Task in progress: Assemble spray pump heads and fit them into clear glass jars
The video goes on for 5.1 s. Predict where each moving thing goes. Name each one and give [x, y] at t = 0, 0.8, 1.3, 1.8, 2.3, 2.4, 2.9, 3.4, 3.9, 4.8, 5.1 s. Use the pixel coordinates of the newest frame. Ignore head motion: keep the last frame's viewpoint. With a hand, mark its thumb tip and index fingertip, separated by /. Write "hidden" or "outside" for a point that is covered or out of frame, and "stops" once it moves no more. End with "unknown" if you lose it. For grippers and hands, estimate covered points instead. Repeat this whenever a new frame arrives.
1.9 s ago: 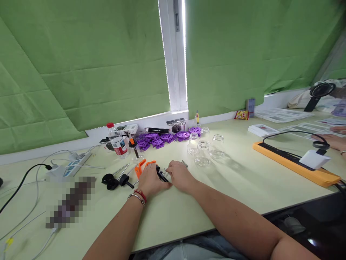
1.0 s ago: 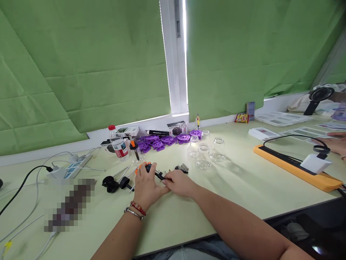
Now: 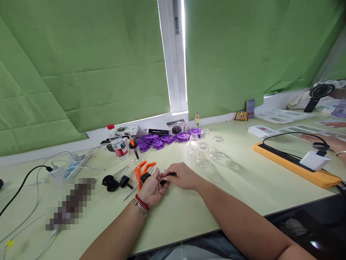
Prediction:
black pump cylinder: [169, 177] [173, 170] [179, 172] [175, 177] [176, 176] stops
small metal spring: hidden hidden hidden hidden [171, 176] [171, 175] [176, 163] [181, 159] hidden hidden hidden
left hand: [159, 168]/[165, 175] [170, 175]/[170, 175] [169, 176]/[171, 174] [167, 176]/[169, 172] [171, 178]/[172, 176] [171, 177]/[172, 176] [170, 176]/[171, 177] [171, 177]/[172, 178] [172, 176]/[172, 179] [175, 181]/[176, 180] [176, 181]/[177, 179]
right hand: [167, 178]/[164, 180] [173, 160]/[176, 166] [177, 166]/[182, 169] [177, 187]/[181, 184] [173, 175]/[170, 177] [174, 179]/[169, 181] [178, 165]/[173, 159] [181, 160]/[178, 157] [180, 161]/[177, 159] [189, 165]/[186, 165] [190, 166]/[187, 166]

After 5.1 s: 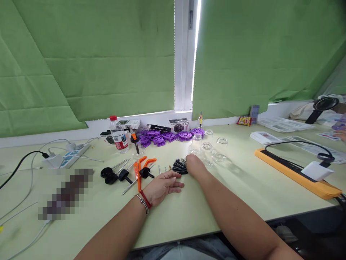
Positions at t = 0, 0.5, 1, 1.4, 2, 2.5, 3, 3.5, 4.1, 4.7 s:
black pump cap with metal spout: [145, 173] [146, 173] [147, 173] [157, 167] [134, 155] [135, 160] [145, 166] [101, 146] [117, 166] hidden
orange trigger lever: [138, 173] [141, 181] [144, 188] [151, 183] [131, 168] [135, 170] [145, 175] [159, 161] [152, 156] [144, 162]
left hand: [178, 179]/[179, 177] [164, 171]/[168, 170] [148, 176]/[146, 175] [159, 171]/[161, 168] [132, 159]/[136, 156] [137, 158]/[136, 157] [145, 162]/[146, 159] [109, 148]/[100, 144] [115, 169]/[120, 165] [137, 165]/[136, 166]
right hand: [191, 165]/[188, 165] [188, 162]/[185, 163] [176, 168]/[172, 171] [167, 168]/[162, 160] [169, 172]/[165, 169] [153, 175]/[155, 175] [146, 174]/[147, 173] [156, 164]/[161, 162] [150, 153]/[155, 148] [148, 163]/[148, 159]

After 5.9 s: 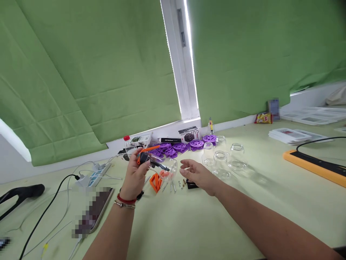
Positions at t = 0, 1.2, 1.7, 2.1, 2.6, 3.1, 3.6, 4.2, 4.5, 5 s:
clear glass jar: hidden [177, 184] [179, 185] [218, 181] [230, 170] [224, 164] stops
black pump cap with metal spout: hidden hidden [157, 183] [144, 180] [148, 180] [152, 182] [162, 195] [163, 196] [163, 197] [163, 194]
orange trigger lever: hidden hidden [160, 169] [141, 166] [148, 166] [156, 168] [175, 188] [176, 193] [176, 193] [175, 191]
black tapered dip tube: hidden hidden hidden [164, 176] [169, 178] [173, 186] [176, 218] [170, 225] [170, 224] [169, 222]
black pump cylinder: hidden hidden [165, 183] [153, 178] [158, 179] [162, 184] [169, 205] [166, 207] stops
small brass nozzle tip: hidden hidden [156, 155] [154, 154] [152, 153] [150, 152] [178, 173] [184, 180] [186, 179] [184, 177]
right hand: [181, 170]/[181, 165] [181, 197]/[177, 170] [181, 200]/[170, 200] [218, 193]/[223, 173] [226, 180]/[236, 165] [218, 171]/[232, 150] [177, 167]/[183, 177] [181, 176]/[187, 178] [183, 173]/[189, 180] [182, 176]/[186, 177]

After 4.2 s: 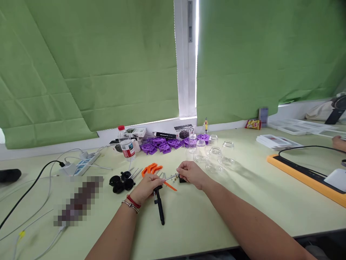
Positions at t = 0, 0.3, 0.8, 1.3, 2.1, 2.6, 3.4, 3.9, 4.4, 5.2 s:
black pump cap with metal spout: [156, 188] [156, 188] [156, 185] [151, 183] [149, 180] [156, 181] [154, 173] [152, 169] [160, 165] [162, 171]
orange trigger lever: [169, 186] [169, 185] [168, 183] [163, 180] [161, 174] [168, 178] [158, 161] [157, 164] hidden hidden
black tapered dip tube: [162, 215] [161, 214] [161, 212] [157, 208] [158, 201] [161, 205] [173, 180] [170, 175] [173, 185] [172, 190]
black pump cylinder: [158, 199] [158, 199] [158, 197] [153, 194] [153, 189] [158, 192] [163, 177] [163, 172] [166, 175] [166, 180]
left hand: [166, 179]/[159, 189] [165, 178]/[159, 188] [163, 176]/[161, 187] [159, 173]/[155, 183] [155, 168]/[155, 178] [163, 177]/[162, 180] [156, 167]/[157, 170] [167, 175]/[154, 162] [174, 191]/[159, 158] [172, 192]/[164, 169]
right hand: [175, 170]/[180, 172] [176, 167]/[182, 174] [176, 169]/[179, 171] [181, 169]/[180, 169] [177, 178]/[175, 179] [176, 165]/[180, 174] [166, 184]/[165, 185] [170, 170]/[173, 182] [169, 174]/[170, 189] [167, 181]/[170, 194]

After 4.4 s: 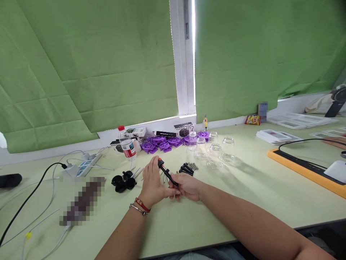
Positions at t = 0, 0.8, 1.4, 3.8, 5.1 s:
black pump cap with metal spout: [161, 163] [162, 169] [163, 174] [164, 172] [151, 178]
black pump cylinder: [167, 173] [167, 178] [167, 181] [167, 180] [176, 178]
left hand: [175, 188]/[159, 156] [174, 189]/[165, 167] [174, 191]/[166, 175] [176, 192]/[166, 175] [166, 169]/[172, 176]
right hand: [169, 172]/[171, 186] [168, 179]/[172, 192] [176, 185]/[171, 188] [181, 179]/[180, 183] [183, 180]/[186, 185]

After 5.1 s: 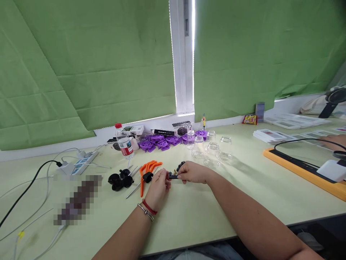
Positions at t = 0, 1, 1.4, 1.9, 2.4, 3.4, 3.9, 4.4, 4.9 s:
black tapered dip tube: hidden [187, 177] [181, 182] [185, 188] [185, 188] [185, 188] [186, 187] [188, 180] [187, 178]
black pump cylinder: [173, 176] [180, 168] [180, 174] [183, 175] [186, 175] stops
small metal spring: hidden [172, 173] [171, 171] [173, 172] [188, 160] [187, 160] [186, 159] hidden hidden
left hand: [164, 167]/[170, 174] [169, 174]/[170, 172] [166, 172]/[168, 172] [172, 173]/[173, 176] [181, 179]/[180, 183] [184, 184]/[182, 187] [184, 185]/[184, 187] [184, 186]/[186, 185] [184, 188]/[185, 187]
right hand: [180, 178]/[184, 184] [182, 165]/[183, 164] [184, 180]/[187, 183] [176, 173]/[174, 172] [188, 159]/[185, 157] [186, 156]/[190, 154] [185, 158]/[188, 156] [187, 156]/[189, 154] [197, 167]/[196, 165]

